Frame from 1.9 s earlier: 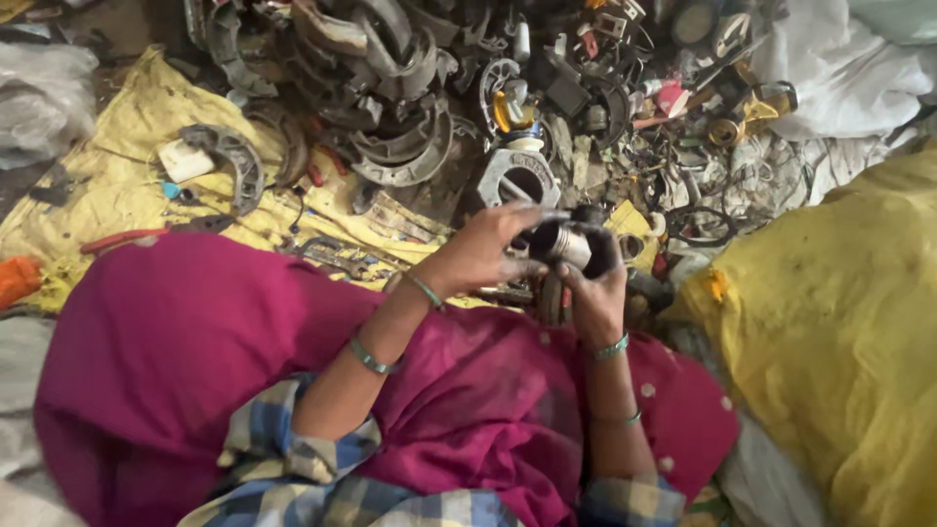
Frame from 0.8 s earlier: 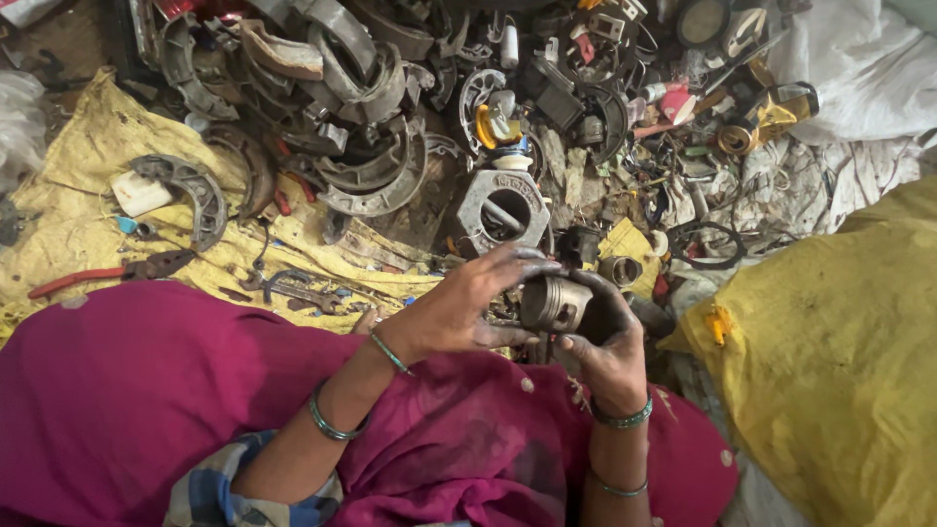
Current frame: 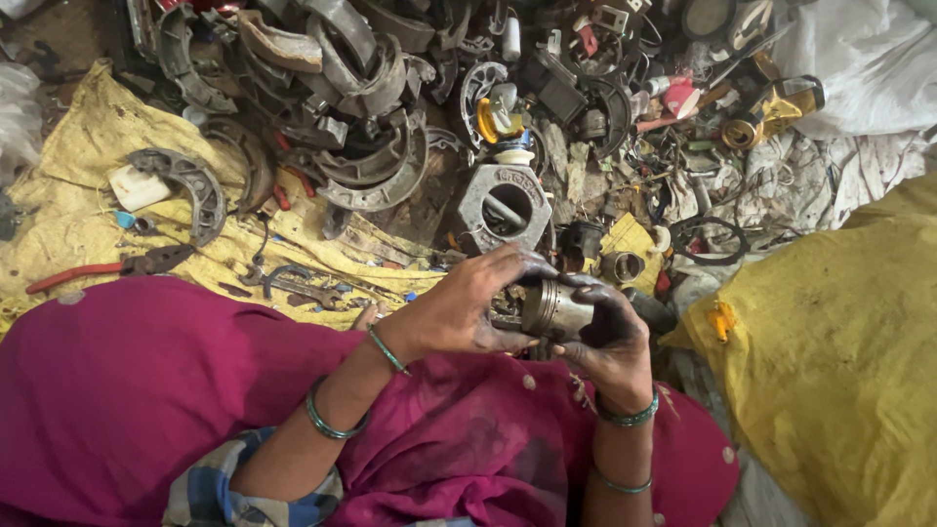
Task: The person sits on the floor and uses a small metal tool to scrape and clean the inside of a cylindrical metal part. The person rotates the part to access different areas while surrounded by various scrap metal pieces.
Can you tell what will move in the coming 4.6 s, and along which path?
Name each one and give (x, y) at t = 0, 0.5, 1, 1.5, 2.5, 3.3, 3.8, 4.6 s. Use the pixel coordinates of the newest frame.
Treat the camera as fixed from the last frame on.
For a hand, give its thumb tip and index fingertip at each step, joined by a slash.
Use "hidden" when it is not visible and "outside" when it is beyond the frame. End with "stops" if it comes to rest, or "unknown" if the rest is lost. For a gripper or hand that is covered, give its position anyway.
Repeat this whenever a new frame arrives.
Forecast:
left hand: (533, 348)/(546, 267) (540, 346)/(555, 271) (541, 352)/(540, 270) (547, 335)/(538, 264) (531, 333)/(523, 291) (540, 341)/(569, 277) (528, 343)/(553, 302) (552, 332)/(548, 260)
right hand: (557, 354)/(578, 296) (562, 347)/(581, 285) (575, 339)/(570, 280) (561, 337)/(570, 275) (544, 324)/(555, 281) (591, 298)/(574, 277) (585, 292)/(561, 293) (595, 288)/(578, 270)

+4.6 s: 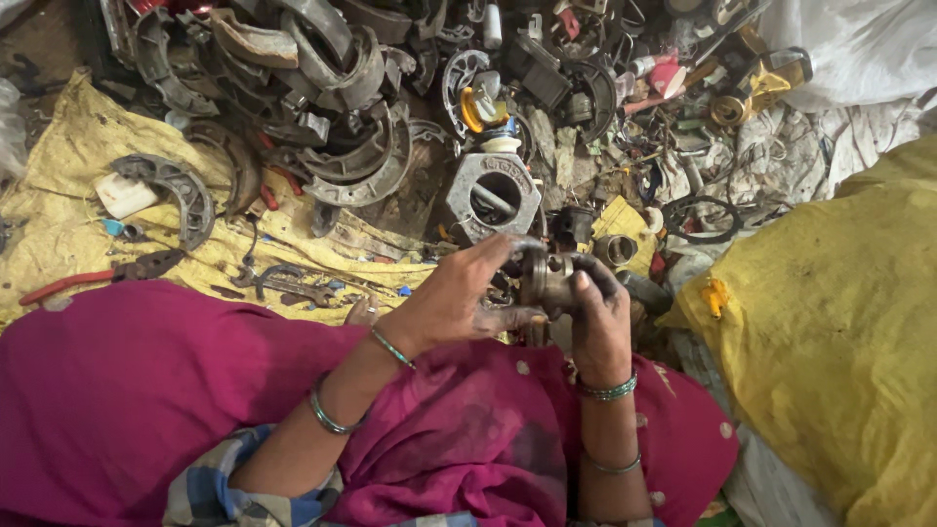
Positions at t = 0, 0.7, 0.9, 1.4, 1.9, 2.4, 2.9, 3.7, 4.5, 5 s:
small cylindrical metal piston: (548, 281) (542, 271) (532, 260) (497, 259) (474, 248) (478, 243) (467, 243) (471, 251) (471, 248) (483, 256)
thin black-handled screwdriver: hidden hidden (606, 300) (606, 300) (575, 281) (545, 263) (508, 278) (543, 264) (517, 285) (539, 285)
left hand: (536, 320)/(531, 249) (526, 289)/(525, 236) (521, 255)/(527, 226) (475, 264)/(478, 227) (455, 249)/(473, 225) (461, 262)/(455, 220) (465, 266)/(452, 218) (467, 271)/(454, 228) (481, 274)/(455, 229) (483, 277)/(468, 232)
right hand: (581, 275)/(565, 258) (560, 291)/(561, 252) (542, 276)/(547, 247) (601, 258)/(618, 259) (586, 269)/(602, 268) (558, 271)/(544, 247) (508, 291)/(511, 270) (547, 277)/(549, 263) (518, 301)/(512, 269) (532, 296)/(527, 267)

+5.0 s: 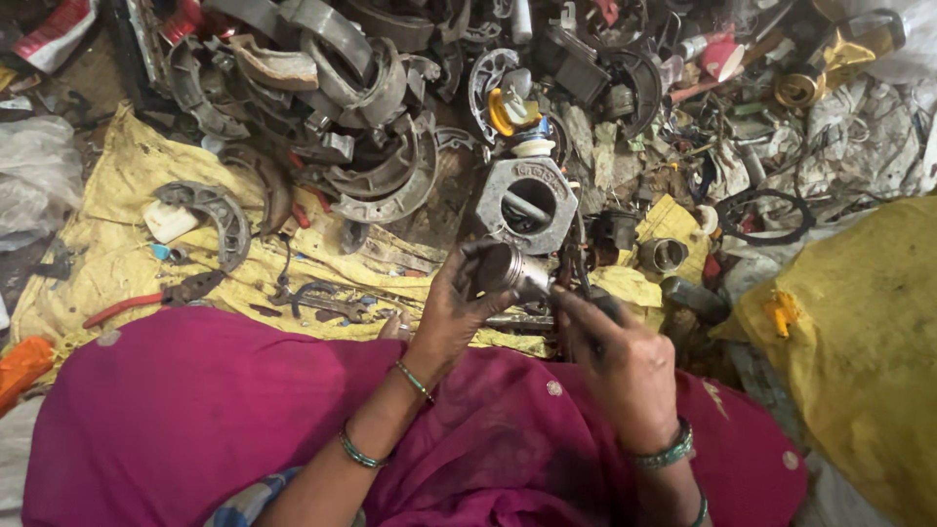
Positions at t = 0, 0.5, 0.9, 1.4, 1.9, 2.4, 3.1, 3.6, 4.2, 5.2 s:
small cylindrical metal piston: (514, 274) (513, 270) (510, 275) (513, 270) (514, 271) (521, 277) (531, 288) (538, 295) (533, 280) (537, 281)
left hand: (513, 297)/(498, 247) (514, 296)/(501, 245) (528, 307)/(514, 247) (511, 295)/(498, 244) (521, 301)/(506, 245) (521, 302)/(507, 247) (536, 319)/(523, 257) (544, 329)/(536, 263) (526, 310)/(519, 246) (533, 314)/(522, 246)
right hand: (566, 321)/(560, 289) (560, 325)/(553, 295) (566, 309)/(559, 277) (565, 321)/(561, 290) (568, 312)/(563, 281) (578, 333)/(568, 300) (588, 314)/(578, 281) (590, 327)/(581, 293) (580, 349)/(570, 316) (589, 344)/(576, 308)

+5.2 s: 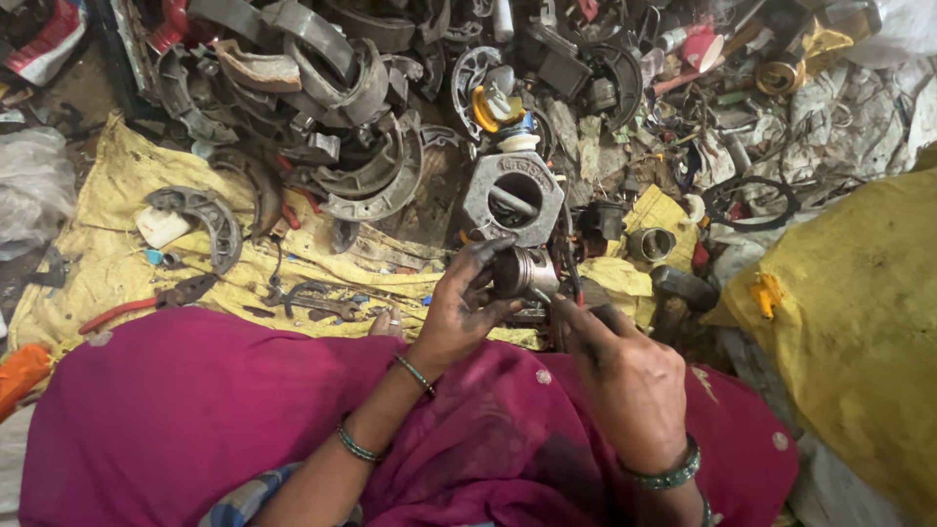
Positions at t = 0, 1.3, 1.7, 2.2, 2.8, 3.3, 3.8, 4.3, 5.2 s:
small cylindrical metal piston: (524, 274) (526, 273) (525, 275) (533, 285) (498, 287) stops
thin black-handled screwdriver: (565, 315) (567, 314) (566, 305) (586, 310) (572, 319) (554, 317) (557, 311) stops
left hand: (521, 307)/(509, 239) (520, 310)/(515, 251) (524, 311)/(524, 254) (516, 317)/(518, 252) (471, 256)/(511, 248) (480, 264)/(509, 250) (483, 270)/(506, 256) (481, 270)/(499, 241) (494, 273)/(508, 247)
right hand: (576, 333)/(562, 298) (575, 333)/(566, 299) (573, 320)/(568, 296) (590, 323)/(589, 295) (572, 329)/(570, 305) (552, 331)/(552, 306) (558, 326)/(555, 303) (559, 319)/(558, 295) (554, 319)/(554, 301)

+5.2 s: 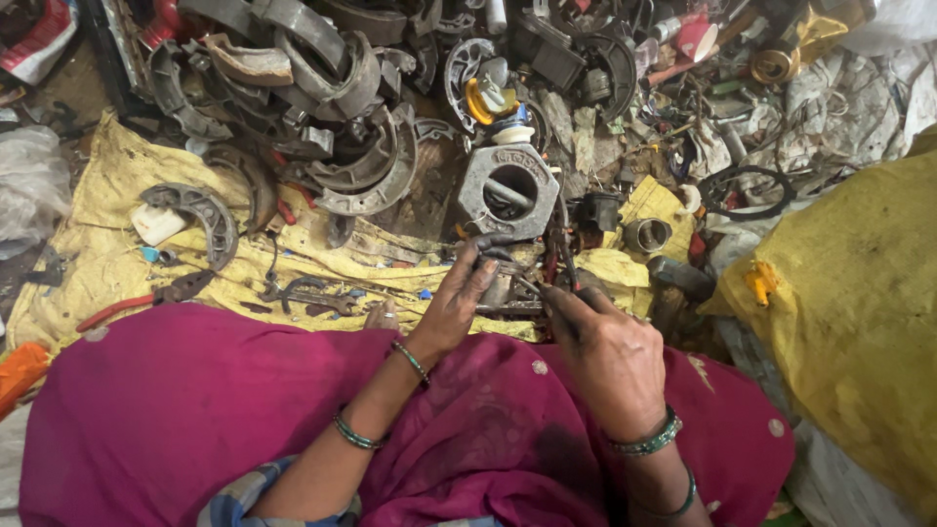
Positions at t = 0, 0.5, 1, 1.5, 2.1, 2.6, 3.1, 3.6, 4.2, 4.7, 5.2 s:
small cylindrical metal piston: (493, 280) (497, 280) (500, 279) (499, 277) (501, 281) (510, 287) (492, 284) (495, 292) (498, 293) (497, 294) (496, 302)
thin black-handled screwdriver: (550, 300) (552, 301) (554, 298) (553, 297) (554, 297) (555, 273) (567, 280) (559, 277) (561, 268) (551, 273) (571, 269)
left hand: (491, 266)/(505, 240) (493, 267)/(501, 242) (499, 269)/(503, 246) (488, 265)/(501, 246) (491, 266)/(503, 244) (507, 279)/(515, 244) (466, 245)/(497, 204) (472, 253)/(500, 206) (476, 261)/(495, 205) (476, 261)/(490, 200) (478, 263)/(499, 201)
right hand: (551, 311)/(552, 293) (553, 312)/(551, 291) (558, 312)/(551, 290) (558, 312)/(544, 279) (555, 309)/(550, 282) (560, 288)/(561, 265) (548, 286)/(537, 277) (534, 291)/(529, 279) (536, 292)/(533, 275) (532, 294)/(536, 276) (541, 289)/(537, 271)

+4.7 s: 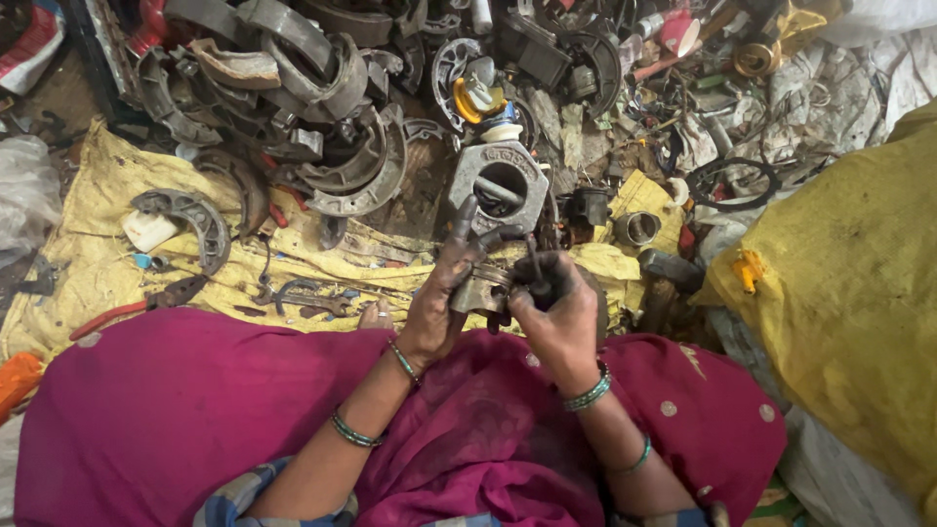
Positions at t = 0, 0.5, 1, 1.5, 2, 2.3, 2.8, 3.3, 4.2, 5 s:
small cylindrical metal piston: (483, 290) (482, 298) (471, 295) (492, 261) (498, 280) (477, 262) (436, 238) (437, 227) (439, 219) (438, 229)
thin black-handled screwdriver: (536, 268) (555, 263) (555, 270) (564, 263) (600, 254) (555, 279) (540, 262) outside (507, 257) (503, 255)
left hand: (460, 257)/(474, 197) (462, 259)/(482, 198) (448, 244)/(493, 198) (486, 267)/(488, 224) (524, 304)/(514, 261) (492, 264)/(496, 245) (450, 233)/(443, 219) (450, 218)/(440, 204) (458, 237)/(438, 198) (477, 251)/(442, 201)
right hand: (518, 289)/(521, 272) (526, 285)/(522, 267) (513, 299)/(511, 288) (530, 279)/(533, 268) (582, 248)/(590, 240) (559, 263)/(553, 243) (527, 271)/(535, 248) outside (515, 275)/(514, 244) (515, 279)/(507, 247)

